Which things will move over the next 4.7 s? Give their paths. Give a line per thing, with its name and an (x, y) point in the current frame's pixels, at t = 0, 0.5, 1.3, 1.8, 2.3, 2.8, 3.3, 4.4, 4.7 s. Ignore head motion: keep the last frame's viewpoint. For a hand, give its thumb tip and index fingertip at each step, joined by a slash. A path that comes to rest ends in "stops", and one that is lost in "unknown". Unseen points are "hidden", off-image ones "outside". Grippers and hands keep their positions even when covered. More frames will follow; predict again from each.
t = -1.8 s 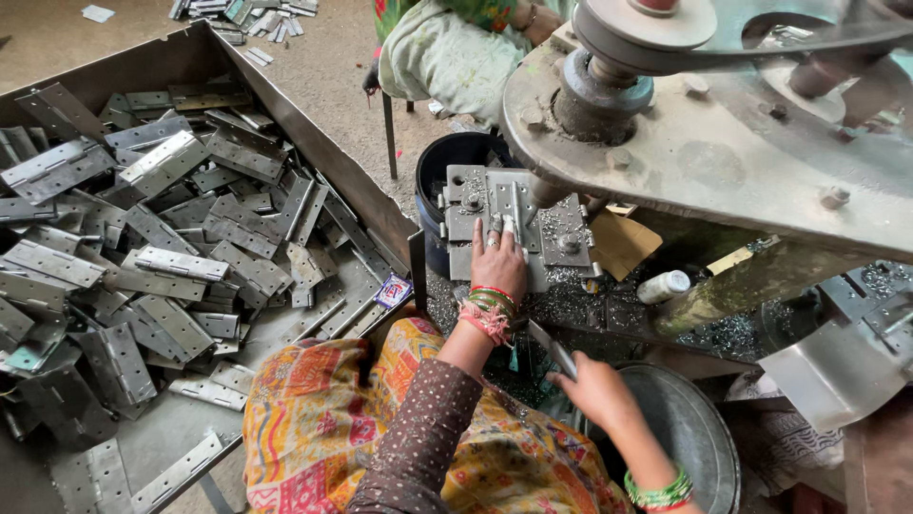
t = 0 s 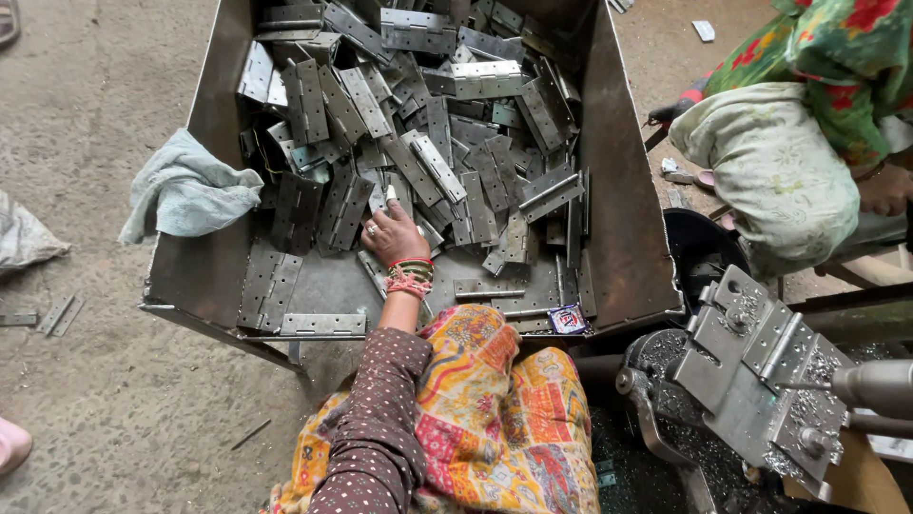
steel butt hinge: (778, 347) (778, 347) (778, 347) (778, 347) (793, 325) (799, 322) hidden hidden hidden
steel butt hinge: (395, 197) (398, 209) (787, 355) (837, 448) (840, 440) (845, 433) (833, 417) (862, 406) (862, 379)
metal drill press lever handle: (695, 487) (695, 487) outside outside outside outside outside outside outside
left hand: (401, 220)/(391, 205) (409, 234)/(393, 217) (673, 338)/(690, 325) (730, 453)/(742, 413) (749, 447)/(750, 419) (756, 438)/(755, 412) (750, 429)/(743, 409) (762, 418)/(756, 406) (767, 385)/(754, 379)

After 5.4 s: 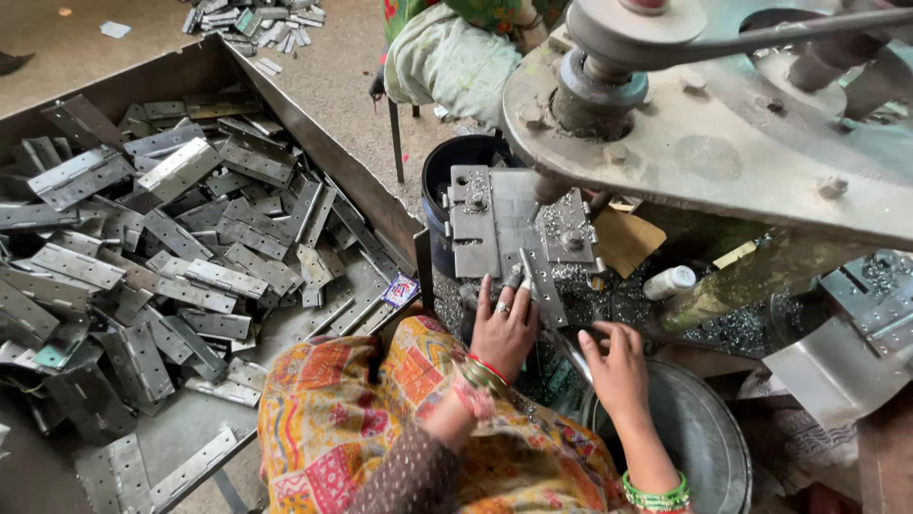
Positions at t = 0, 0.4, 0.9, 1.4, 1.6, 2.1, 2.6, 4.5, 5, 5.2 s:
steel butt hinge: (536, 287) (522, 277) (500, 254) (520, 253) (520, 247) (510, 232) (518, 221) (511, 203) stops
steel butt hinge: (191, 344) (191, 344) (191, 344) (191, 344) (191, 344) (191, 344) (191, 344) (141, 360) (433, 231) (498, 258)
metal drill press lever handle: (572, 357) (572, 357) (572, 357) (554, 346) (552, 365) (551, 349) (554, 343) (534, 346) (549, 342) (551, 347)
left hand: (532, 318)/(532, 294) (501, 282)/(502, 262) (508, 268)/(507, 249) (536, 289)/(514, 260) (525, 278)/(512, 250) (512, 264)/(505, 248) (515, 267)/(511, 260) (196, 355)/(162, 360) (441, 273)/(439, 250) (497, 290)/(499, 258)
right hand: (580, 337)/(595, 325) (583, 340)/(598, 329) (581, 340)/(595, 330) (571, 349)/(581, 341) (546, 384)/(567, 376) (550, 378)/(576, 370) (555, 376)/(580, 369) unknown

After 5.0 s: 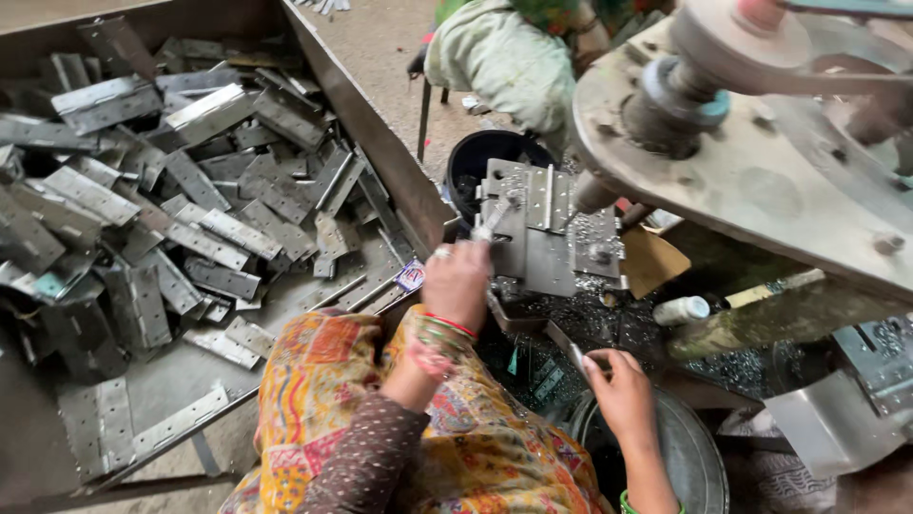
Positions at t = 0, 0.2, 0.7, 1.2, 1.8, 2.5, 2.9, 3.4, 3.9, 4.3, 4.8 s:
steel butt hinge: (548, 198) (548, 198) (546, 192) (552, 180) hidden hidden hidden hidden hidden hidden hidden
steel butt hinge: (492, 221) (548, 259) (563, 259) (558, 247) (557, 227) (552, 234) (557, 216) (559, 215) (559, 198) (560, 204) (583, 298)
metal drill press lever handle: (569, 350) (571, 355) (574, 354) (562, 370) (566, 358) (564, 367) (568, 363) (564, 372) (572, 359) (575, 358) (591, 364)
left hand: (476, 265)/(479, 242) (529, 290)/(535, 258) (563, 297)/(542, 271) (544, 286)/(538, 269) (544, 272)/(539, 249) (541, 267)/(536, 247) (546, 255)/(541, 241) (547, 258)/(540, 247) (543, 238)/(536, 232) (541, 248)/(536, 248) (561, 317)/(560, 303)
right hand: (586, 361)/(591, 356) (587, 367)/(592, 360) (586, 365)/(593, 358) (555, 396)/(576, 391) (559, 386)/(580, 389) (555, 389)/(579, 394) (557, 390)/(577, 393) (556, 391)/(572, 398) (563, 389)/(585, 392) (571, 380)/(586, 385) (603, 351)/(621, 339)

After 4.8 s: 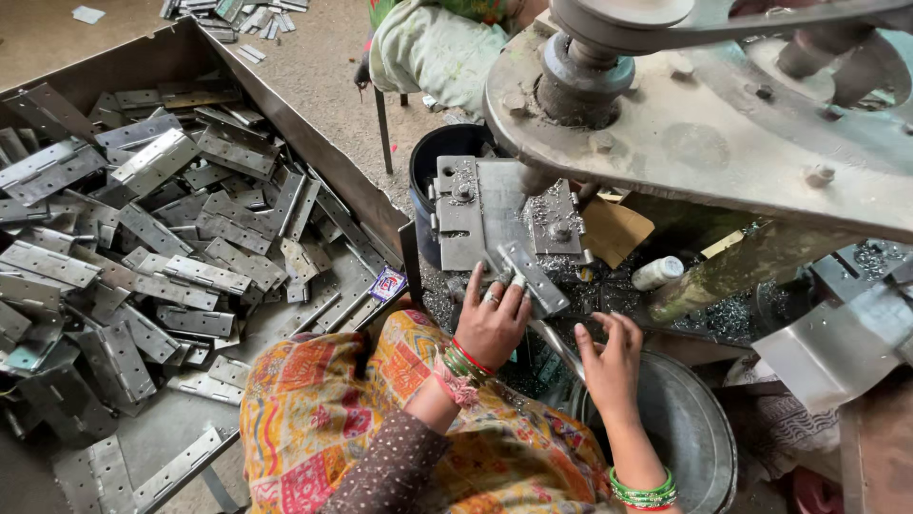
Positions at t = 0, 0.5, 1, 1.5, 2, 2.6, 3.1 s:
steel butt hinge: (529, 278) (466, 239) (510, 259) (511, 236) (509, 214) (508, 201) (506, 189)
metal drill press lever handle: (562, 353) (562, 353) (562, 353) (543, 352) (545, 350) (546, 351) (549, 336)
left hand: (524, 300)/(522, 286) (509, 253)/(504, 247) (524, 304)/(501, 275) (519, 275)/(507, 246) (510, 248)/(504, 231) (512, 240)/(509, 232) (508, 233)/(503, 232)
right hand: (578, 326)/(595, 311) (573, 330)/(590, 317) (570, 331)/(588, 318) (543, 375)/(567, 359) (549, 372)/(567, 366) (546, 373)/(566, 377) (552, 369)/(578, 364)

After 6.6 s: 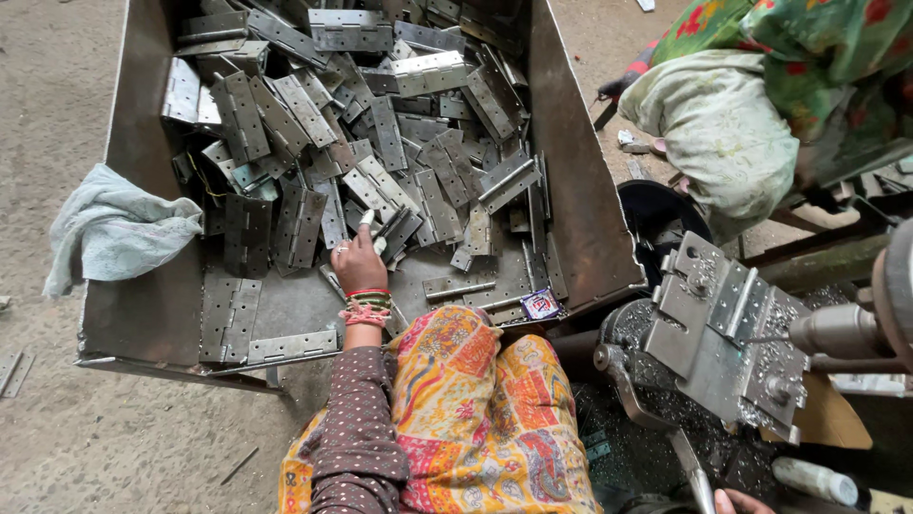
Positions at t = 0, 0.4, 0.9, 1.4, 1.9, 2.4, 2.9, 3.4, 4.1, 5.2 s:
steel butt hinge: (740, 303) (740, 303) (740, 303) (760, 279) (762, 266) hidden hidden hidden hidden hidden
steel butt hinge: (395, 233) (497, 236) (713, 369) (724, 348) (722, 324) (729, 324) (730, 315) (738, 291) (768, 426) (706, 363)
metal drill press lever handle: hidden (685, 457) (694, 468) (663, 470) (673, 450) (672, 454) (660, 464) (652, 462) (702, 481) (702, 481)
left hand: (370, 245)/(363, 224) (477, 247)/(473, 212) (695, 408)/(696, 367) (702, 390)/(703, 355) (703, 363)/(699, 341) (704, 364)/(697, 353) (703, 355)/(697, 345) (704, 330)/(692, 328) (746, 434)/(750, 419) (698, 405)/(699, 354)

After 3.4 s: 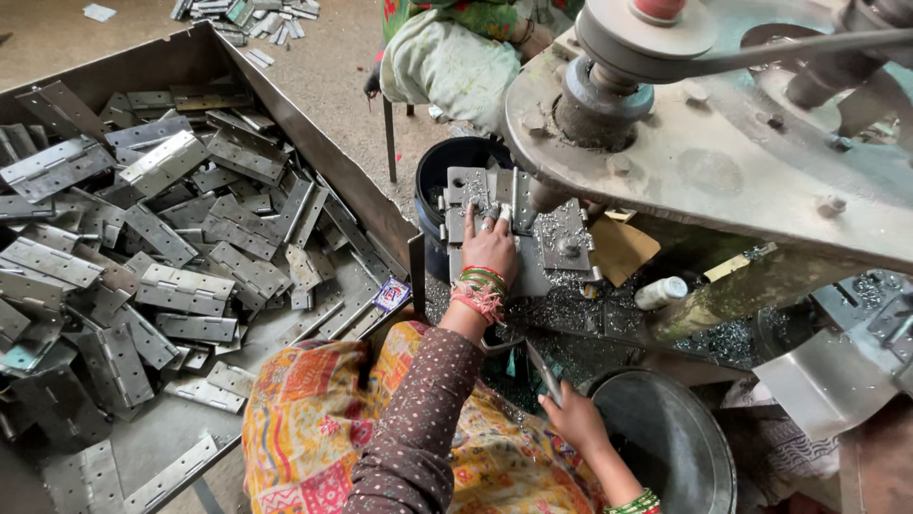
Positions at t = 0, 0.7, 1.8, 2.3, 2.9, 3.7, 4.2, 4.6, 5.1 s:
steel butt hinge: (514, 201) (549, 296) (511, 272) (517, 249) (515, 230) (515, 216) (511, 196) (501, 213) (501, 213)
metal drill press lever handle: (545, 371) (562, 364) (562, 364) (545, 370) (546, 369) (548, 365) (544, 367) (560, 356) (560, 356)
left hand: (506, 246)/(502, 249) (537, 312)/(535, 298) (522, 308)/(502, 268) (521, 288)/(507, 265) (518, 268)/(506, 255) (517, 264)/(509, 258) (508, 254)/(502, 245) (322, 277)/(299, 268) (268, 263)/(231, 257)
right hand: (541, 400)/(558, 402) (589, 345)/(612, 330) (580, 354)/(600, 339) (540, 392)/(563, 381) (544, 390)/(562, 388) (545, 393)/(567, 389) (542, 395)/(559, 393) (572, 355)/(594, 333) unknown

